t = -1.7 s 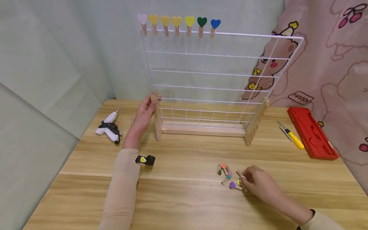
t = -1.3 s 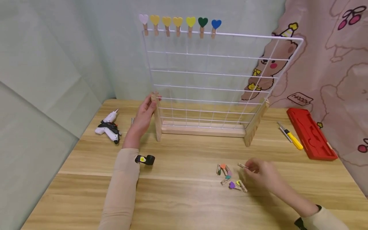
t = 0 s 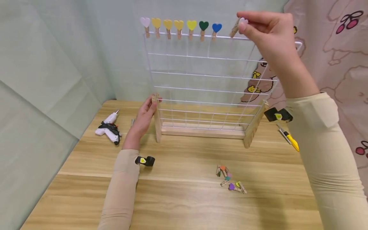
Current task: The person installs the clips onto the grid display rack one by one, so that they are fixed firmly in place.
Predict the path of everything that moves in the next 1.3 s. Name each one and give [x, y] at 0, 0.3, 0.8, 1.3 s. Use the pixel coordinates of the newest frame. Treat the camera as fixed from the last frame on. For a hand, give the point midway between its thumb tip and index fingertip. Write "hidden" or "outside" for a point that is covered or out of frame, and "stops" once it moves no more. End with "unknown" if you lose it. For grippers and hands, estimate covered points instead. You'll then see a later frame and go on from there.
pale lavender heart clip: [239, 26] [236, 23] [229, 31] [226, 32]
right hand: [234, 21] [232, 16] [225, 24] [222, 25]

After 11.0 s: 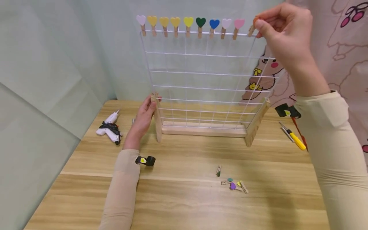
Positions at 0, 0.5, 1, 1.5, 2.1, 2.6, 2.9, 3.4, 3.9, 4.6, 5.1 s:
dark green heart clip: [219, 171] [219, 171] [219, 171] [219, 171] [219, 171] [219, 171] [218, 171] [216, 171] [226, 157] [258, 77] [272, 32]
right hand: [252, 19] [245, 24] [243, 24] [247, 19] [231, 118] [216, 167] [211, 172] [211, 172] [221, 159] [252, 79] [268, 31]

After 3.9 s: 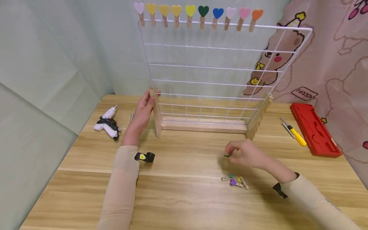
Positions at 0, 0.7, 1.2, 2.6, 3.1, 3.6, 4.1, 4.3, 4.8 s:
dark green heart clip: [227, 155] [264, 71] [280, 22] [271, 21] stops
right hand: [221, 156] [257, 73] [276, 21] [269, 18] [269, 15] [268, 60] [236, 150] [239, 170] [235, 183]

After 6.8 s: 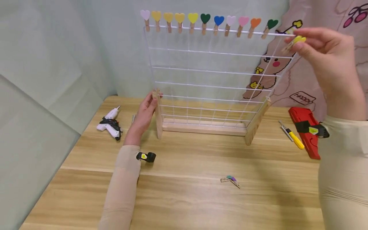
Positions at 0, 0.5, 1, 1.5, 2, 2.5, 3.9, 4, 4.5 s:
yellow heart clip: [295, 43] [292, 21] [280, 28] stops
purple heart clip: [235, 182] [235, 182] [235, 182] [235, 182] [235, 182] [235, 182] [236, 176] [237, 174] [237, 162]
right hand: [290, 40] [294, 13] [279, 20] [280, 19] [293, 17] [248, 114] [228, 179] [229, 177] [228, 162]

